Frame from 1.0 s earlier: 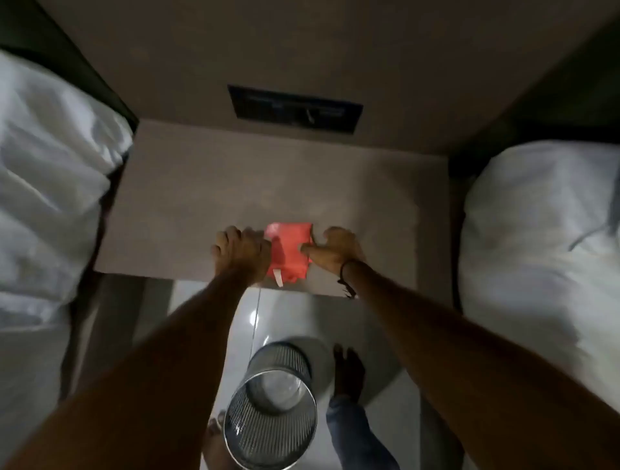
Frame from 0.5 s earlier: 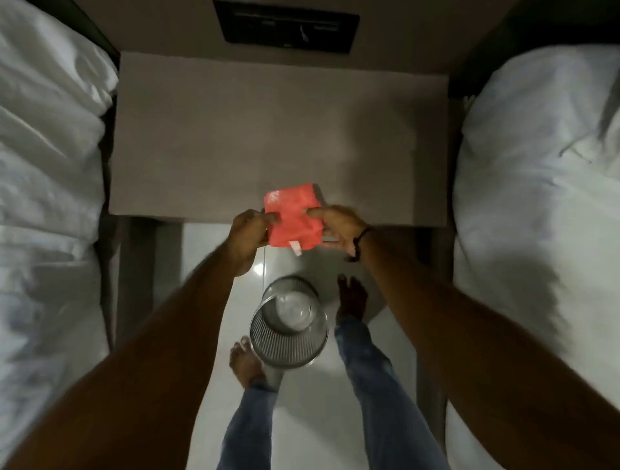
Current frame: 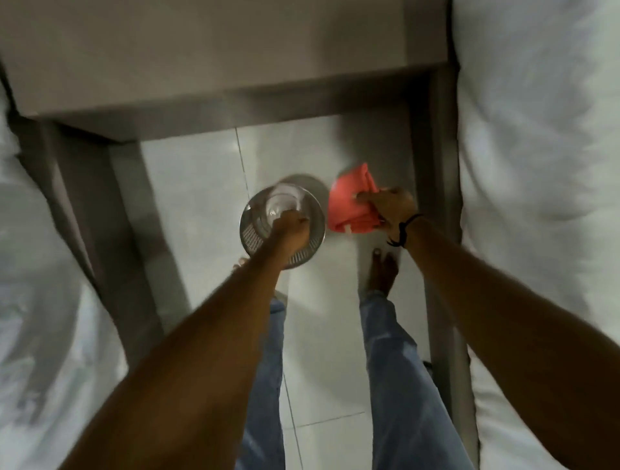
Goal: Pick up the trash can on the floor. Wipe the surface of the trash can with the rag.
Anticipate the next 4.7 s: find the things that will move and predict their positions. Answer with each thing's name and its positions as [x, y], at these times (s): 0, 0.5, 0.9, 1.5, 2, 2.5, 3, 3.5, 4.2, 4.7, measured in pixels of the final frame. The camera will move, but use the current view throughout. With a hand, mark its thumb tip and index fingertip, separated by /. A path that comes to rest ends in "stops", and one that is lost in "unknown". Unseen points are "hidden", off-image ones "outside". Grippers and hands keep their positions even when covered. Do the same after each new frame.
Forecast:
red rag: [352, 202] [368, 231] [319, 231] [245, 213] [262, 223] [281, 240] [285, 219] [279, 243] [284, 243] [300, 230]
perforated metal trash can: [282, 224] [283, 221] [283, 217] [264, 218] [280, 237] [291, 223] [294, 239] [295, 246] [291, 249] [289, 250]
left hand: [303, 222]/[302, 223] [314, 224]/[311, 222] [262, 223]/[256, 206] [200, 215]/[243, 208] [221, 221]/[256, 217] [220, 200]/[262, 196] [247, 210]/[277, 211] [231, 216]/[271, 218] [239, 210]/[277, 217] [268, 215]/[294, 218]
right hand: [351, 201]/[365, 200] [368, 230]/[370, 226] [318, 241]/[318, 232] [233, 230]/[234, 204] [257, 242]/[254, 215] [281, 269]/[277, 238] [280, 243]/[276, 215] [276, 271]/[275, 239] [279, 271]/[277, 241] [293, 242]/[293, 218]

